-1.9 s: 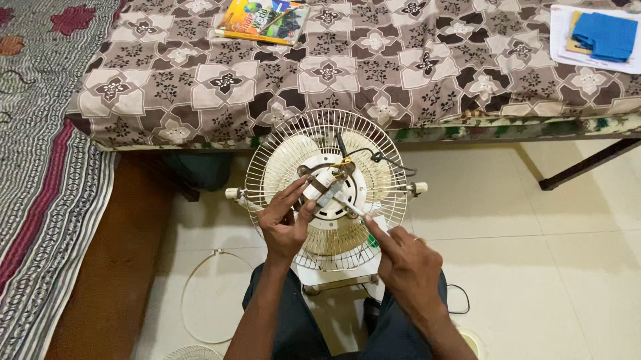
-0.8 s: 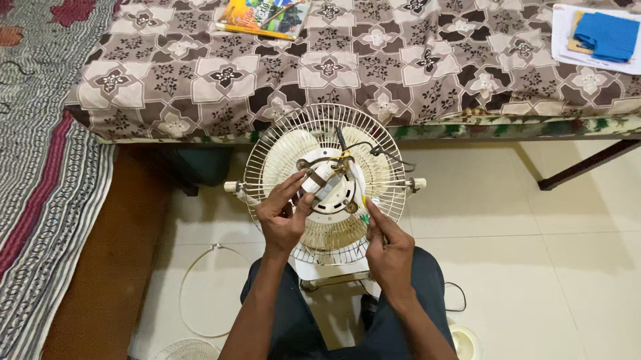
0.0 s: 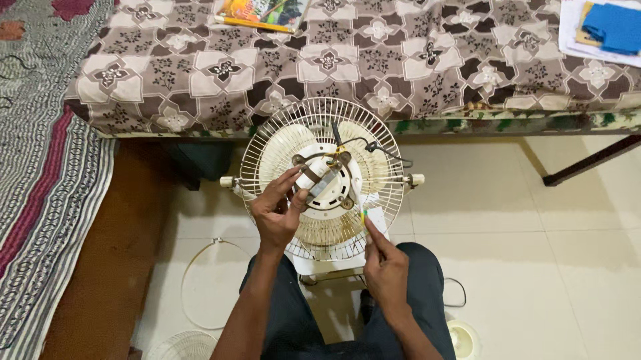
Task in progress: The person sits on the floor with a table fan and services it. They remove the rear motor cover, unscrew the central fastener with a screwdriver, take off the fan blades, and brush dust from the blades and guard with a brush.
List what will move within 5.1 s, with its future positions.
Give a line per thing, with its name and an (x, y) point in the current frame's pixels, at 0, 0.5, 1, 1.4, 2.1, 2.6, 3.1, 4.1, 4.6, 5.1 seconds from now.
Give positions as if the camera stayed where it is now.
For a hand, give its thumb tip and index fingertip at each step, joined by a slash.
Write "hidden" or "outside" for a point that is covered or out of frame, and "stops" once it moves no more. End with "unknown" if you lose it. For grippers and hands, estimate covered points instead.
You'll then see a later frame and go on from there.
yellow and white toothbrush: (362, 208) (366, 219) (373, 196) (372, 195) (379, 174) (382, 161) (376, 154) (376, 161) stops
left hand: (306, 191)/(298, 173) (304, 191)/(297, 173) (307, 192)/(299, 175) (309, 192)/(301, 175) (314, 193)/(306, 176) (326, 204)/(299, 167) (351, 199)/(304, 159) (343, 209)/(301, 162) stops
right hand: (368, 238)/(367, 216) (378, 245)/(370, 218) (381, 229)/(376, 201) (383, 226)/(376, 199) (398, 199)/(387, 179) (410, 181)/(389, 162) (407, 170)/(380, 152) (407, 176)/(384, 162) (409, 176)/(384, 160) (401, 180)/(381, 165)

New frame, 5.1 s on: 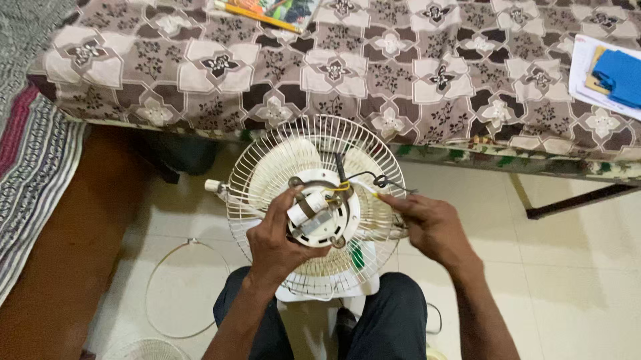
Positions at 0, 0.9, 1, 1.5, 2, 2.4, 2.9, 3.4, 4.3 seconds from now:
yellow and white toothbrush: (377, 195) (479, 251) (437, 255) (403, 262) (367, 270) stops
left hand: (335, 241)/(299, 186) (316, 243)/(289, 191) (289, 245)/(264, 208) (246, 246)/(240, 235) (234, 239)/(256, 234) (251, 230)/(257, 246) (237, 212)/(241, 232) (230, 209)/(244, 223) (308, 204)/(285, 167)
right hand: (400, 213)/(381, 195) (478, 272)/(469, 259) (442, 263)/(436, 253) (364, 248)/(362, 235) (450, 208)/(424, 197) (402, 164)/(393, 146) (392, 182)/(386, 164) (409, 213)/(403, 185) (343, 172)/(337, 153)

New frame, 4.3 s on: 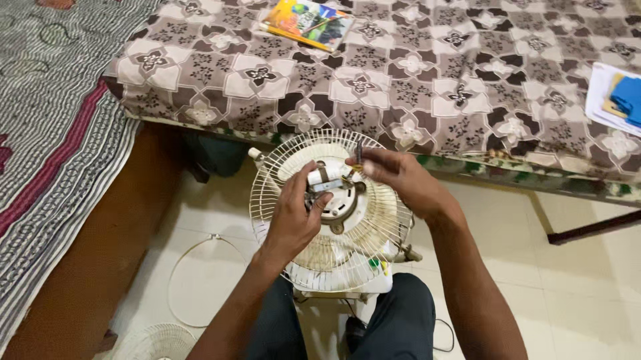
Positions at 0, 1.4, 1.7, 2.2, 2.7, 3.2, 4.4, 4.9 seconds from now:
left hand: (332, 194)/(315, 161) (330, 201)/(316, 164) (333, 201)/(320, 160) (332, 202)/(325, 169) (331, 201)/(325, 168) (331, 201)/(326, 168) (330, 194)/(326, 161) (275, 217)/(284, 226)
right hand: (365, 168)/(360, 153) (359, 170)/(332, 165) (355, 172)/(328, 166) (358, 176)/(351, 156) (346, 160)/(351, 157) (338, 204)/(331, 160) (342, 189)/(337, 161) (349, 189)/(344, 160)

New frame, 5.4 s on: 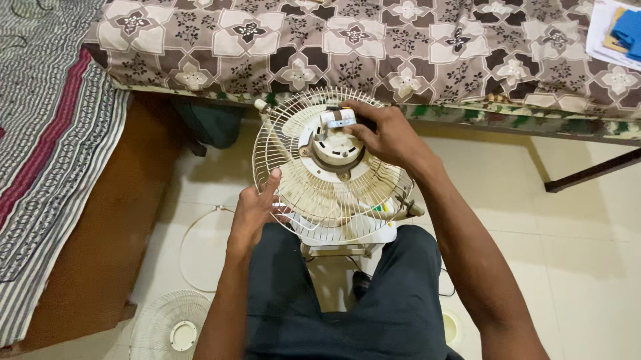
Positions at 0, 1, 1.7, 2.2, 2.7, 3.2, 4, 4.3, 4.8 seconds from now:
cream plastic motor cover: (451, 328) (451, 328) (458, 309) (467, 302) (500, 253) (391, 191) (309, 95) (320, 108) (333, 120)
left hand: (275, 171)/(284, 185) (216, 191)/(245, 192) (274, 266)/(282, 289) (310, 273)/(313, 296) (442, 312)/(433, 268) (407, 241)/(357, 153) (324, 131)/(286, 74) (334, 148)/(298, 85) (340, 163)/(308, 100)
right hand: (349, 129)/(345, 102) (394, 129)/(413, 86) (422, 302)/(445, 313) (470, 308)/(469, 315) (523, 280)/(513, 277) (440, 205)/(424, 198) (339, 172)/(335, 97) (345, 171)/(349, 120) (369, 177)/(363, 126)

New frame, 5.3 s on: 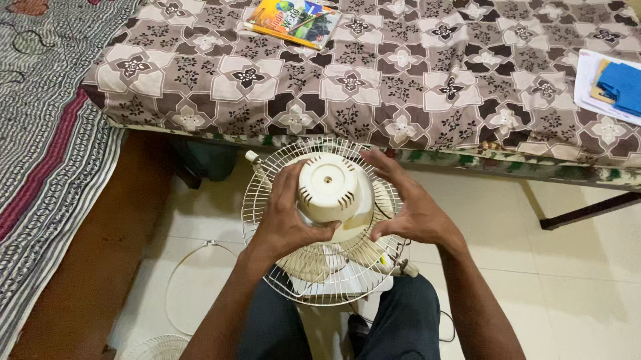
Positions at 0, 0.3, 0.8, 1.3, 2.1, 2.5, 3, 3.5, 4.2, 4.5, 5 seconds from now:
white table fan with wire guard: (325, 221) (329, 225) (329, 221) (331, 221) (329, 211) (325, 211) (328, 216) (324, 217) (331, 206) (329, 211) (326, 216)
cream plastic motor cover: (333, 195) (334, 195) (335, 210) (341, 222) (336, 201) (323, 193) (321, 192) (315, 196) (340, 210) (339, 210) (332, 178)
small dark screw: hidden hidden hidden hidden hidden hidden hidden hidden (449, 224) (458, 209) (375, 160)
left hand: (336, 230)/(305, 160) (341, 241)/(310, 167) (345, 257)/(317, 178) (347, 255)/(322, 189) (337, 247)/(320, 173) (328, 238)/(307, 170) (334, 225)/(316, 177) (321, 233)/(304, 185) (350, 259)/(321, 185) (352, 257)/(321, 183) (327, 210)/(310, 153)
right hand: (371, 244)/(372, 150) (340, 244)/(341, 157) (333, 256)/(346, 176) (344, 265)/(358, 200) (334, 244)/(345, 173) (466, 235)/(467, 213) (386, 260)/(387, 250) (354, 246)/(360, 237) (445, 206)/(449, 210) (457, 192)/(458, 191) (368, 141)/(372, 134)

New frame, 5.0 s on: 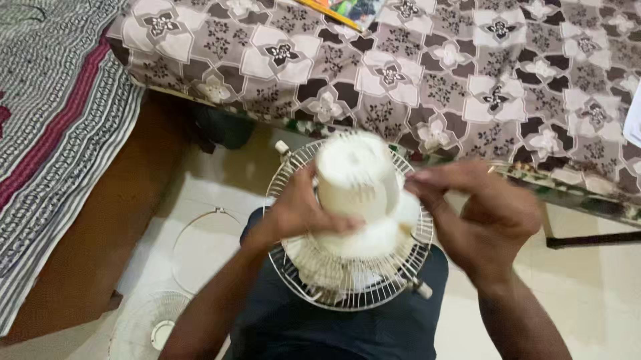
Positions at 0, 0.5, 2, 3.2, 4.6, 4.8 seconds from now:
cream plastic motor cover: (363, 192) (357, 209) (362, 209) (365, 206) (295, 160) (293, 166)
small dark screw: (408, 177) (413, 198) (366, 206) hidden (464, 238) (470, 243)
left hand: (354, 228)/(341, 158) (365, 242)/(341, 172) (388, 250)/(352, 178) (389, 243)/(355, 175) (302, 180)/(286, 138) (300, 185)/(287, 151)
right hand: (417, 177)/(424, 172) (416, 201)/(424, 194) (375, 213)/(372, 205) (389, 215)/(377, 207) (468, 245)/(467, 235) (474, 245)/(474, 239)

